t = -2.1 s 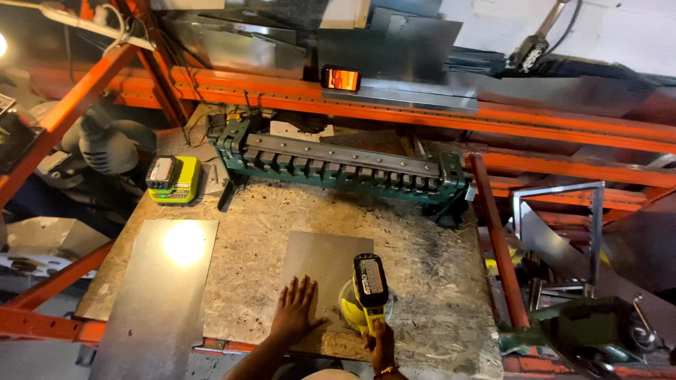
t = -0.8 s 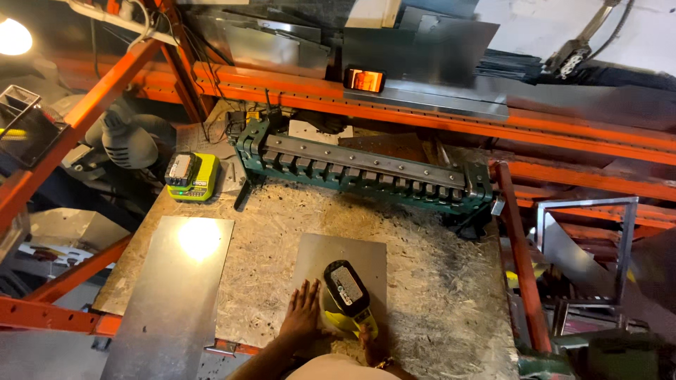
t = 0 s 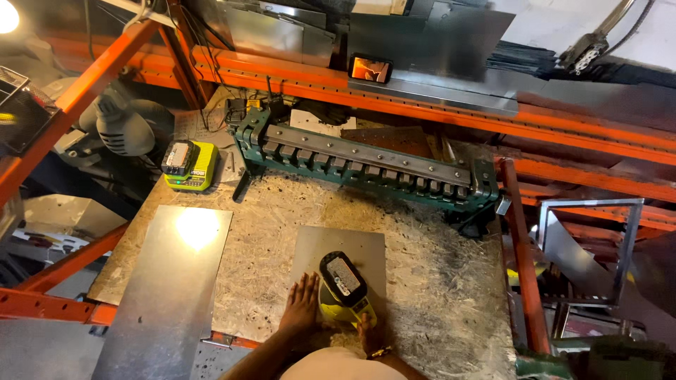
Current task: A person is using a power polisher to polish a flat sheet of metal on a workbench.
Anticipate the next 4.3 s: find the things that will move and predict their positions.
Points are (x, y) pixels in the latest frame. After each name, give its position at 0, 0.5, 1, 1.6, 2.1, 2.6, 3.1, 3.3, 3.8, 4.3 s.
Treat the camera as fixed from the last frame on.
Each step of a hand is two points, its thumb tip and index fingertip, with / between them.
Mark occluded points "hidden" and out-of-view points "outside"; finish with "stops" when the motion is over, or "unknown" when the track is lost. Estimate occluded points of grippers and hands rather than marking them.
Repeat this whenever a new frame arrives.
yellow-green cordless power polisher: (343, 292) (355, 277) (358, 271) (357, 250) (380, 256) (364, 250) (370, 253) (376, 252) (358, 274) (365, 262)
right hand: (363, 311)/(363, 319) (368, 296)/(363, 310) (373, 292)/(367, 303) (371, 267)/(366, 278) (392, 276)/(383, 291) (378, 267)/(370, 284) (384, 272)/(374, 291) (383, 273)/(375, 294) (364, 297)/(368, 305) (364, 282)/(367, 288)

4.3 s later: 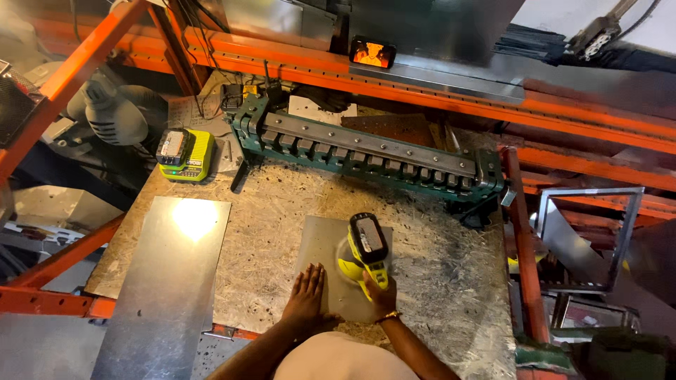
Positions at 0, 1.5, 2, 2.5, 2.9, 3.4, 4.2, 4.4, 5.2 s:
yellow-green cordless power polisher: (364, 252) (363, 238) (384, 237) (377, 241) (390, 246) (366, 262) (377, 262) (379, 270) (352, 246)
right hand: (363, 272)/(367, 279) (361, 257)/(364, 258) (382, 254)/(384, 265) (375, 259)/(380, 268) (387, 264)/(390, 275) (365, 284)/(369, 284) (374, 280)/(376, 288) (373, 288)/(375, 294) (348, 268)/(357, 266)

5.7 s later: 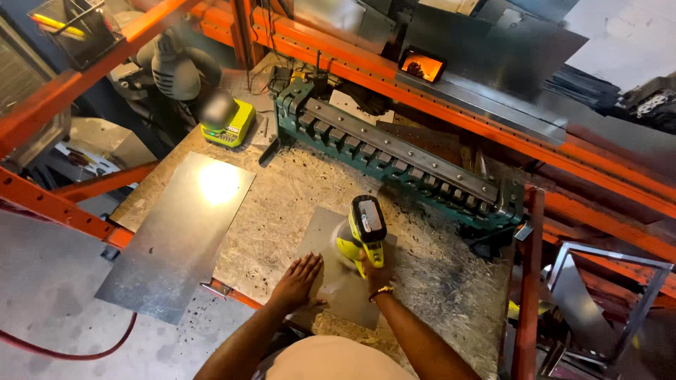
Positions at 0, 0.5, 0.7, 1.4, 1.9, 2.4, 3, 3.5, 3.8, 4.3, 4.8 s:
yellow-green cordless power polisher: (362, 232) (338, 220) (335, 223) (323, 219) (348, 220) (370, 226) (374, 242) (375, 260) (365, 260) (361, 268) (356, 253)
right hand: (360, 249)/(369, 245) (336, 241)/(340, 242) (334, 243)/(338, 243) (320, 238)/(332, 224) (345, 237)/(351, 236) (367, 244)/(373, 247) (372, 259)/(377, 264) (374, 280)/(381, 290) (364, 280)/(369, 277) (360, 288)/(374, 277) (355, 273)/(364, 264)

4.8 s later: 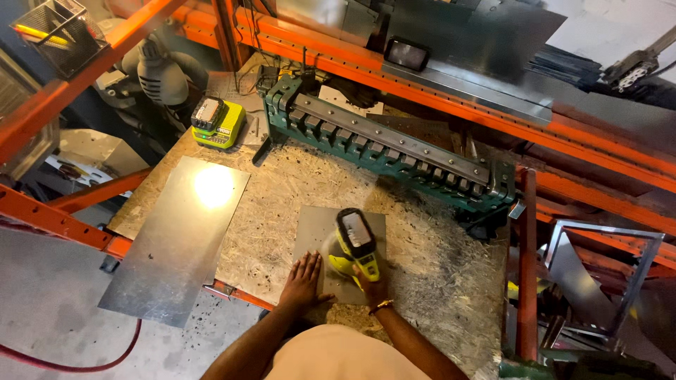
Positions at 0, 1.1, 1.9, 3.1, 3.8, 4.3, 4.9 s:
yellow-green cordless power polisher: (353, 246) (367, 236) (369, 225) (373, 228) (361, 252) (364, 267) (376, 261)
right hand: (353, 265)/(362, 256) (366, 254)/(372, 251) (367, 243)/(371, 245) (371, 244)/(378, 247) (359, 274)/(368, 267) (369, 289)/(374, 281) (376, 281)/(379, 281)

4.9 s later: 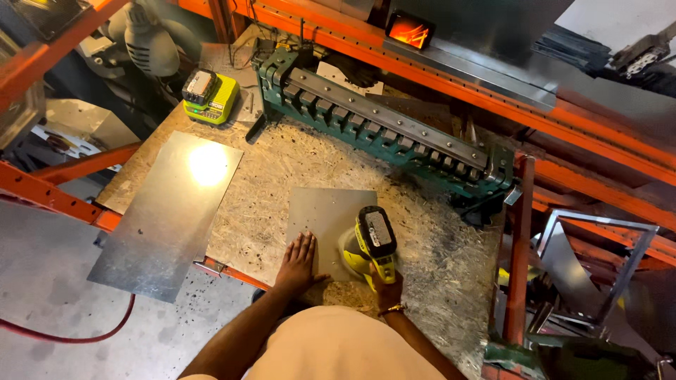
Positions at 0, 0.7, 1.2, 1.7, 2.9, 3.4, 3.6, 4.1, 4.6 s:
yellow-green cordless power polisher: (371, 246) (371, 241) (372, 242) (366, 243) (393, 275) (382, 265) (370, 269) (380, 254) (372, 238)
small dull gray metal sheet: (332, 234) (330, 239) (337, 243) (348, 256) (339, 246) (334, 250) (334, 252) (332, 250) (332, 246)
left hand: (331, 276)/(314, 236) (339, 280)/(316, 245) (322, 247)/(330, 209) (332, 278)/(324, 239) (325, 281)/(333, 230) (312, 284)/(327, 230) (306, 279)/(329, 235) (314, 271)/(328, 230) (336, 271)/(332, 228)
right hand: (370, 265)/(372, 266) (370, 259)/(374, 266) (371, 261)/(373, 262) (362, 262)/(364, 265) (382, 288)/(378, 294) (373, 282)/(369, 296) (360, 286)/(362, 290) (370, 270)/(368, 284) (363, 255)/(365, 257)

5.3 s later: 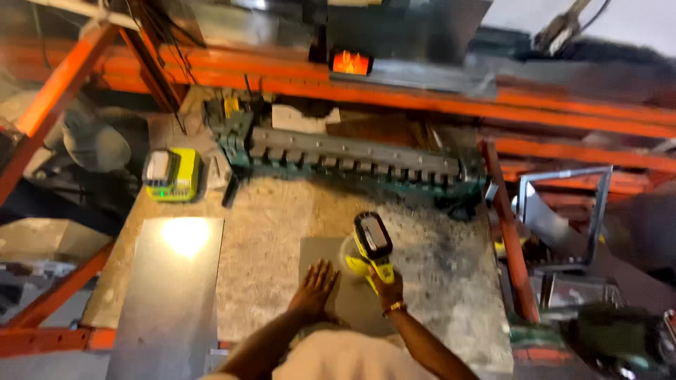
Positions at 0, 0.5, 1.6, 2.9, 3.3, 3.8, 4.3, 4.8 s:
yellow-green cordless power polisher: (370, 248) (376, 264) (370, 260) (370, 258) (382, 253) (368, 259) (371, 255) (355, 259)
small dull gray metal sheet: (343, 286) (340, 291) (334, 292) (327, 281) (326, 280) (327, 279) (325, 272) (327, 267)
left hand: (341, 324)/(339, 269) (342, 332)/(337, 277) (350, 313)/(330, 272) (345, 305)/(329, 258) (342, 304)/(328, 258) (345, 300)/(328, 254) (340, 294)/(326, 251) (342, 289)/(323, 248)
right hand: (369, 267)/(372, 266) (374, 283)/(376, 291) (371, 277)/(375, 278) (368, 277)/(372, 278) (379, 271)/(380, 274) (369, 279)/(372, 281) (368, 274)/(373, 277) (355, 278)/(362, 275)

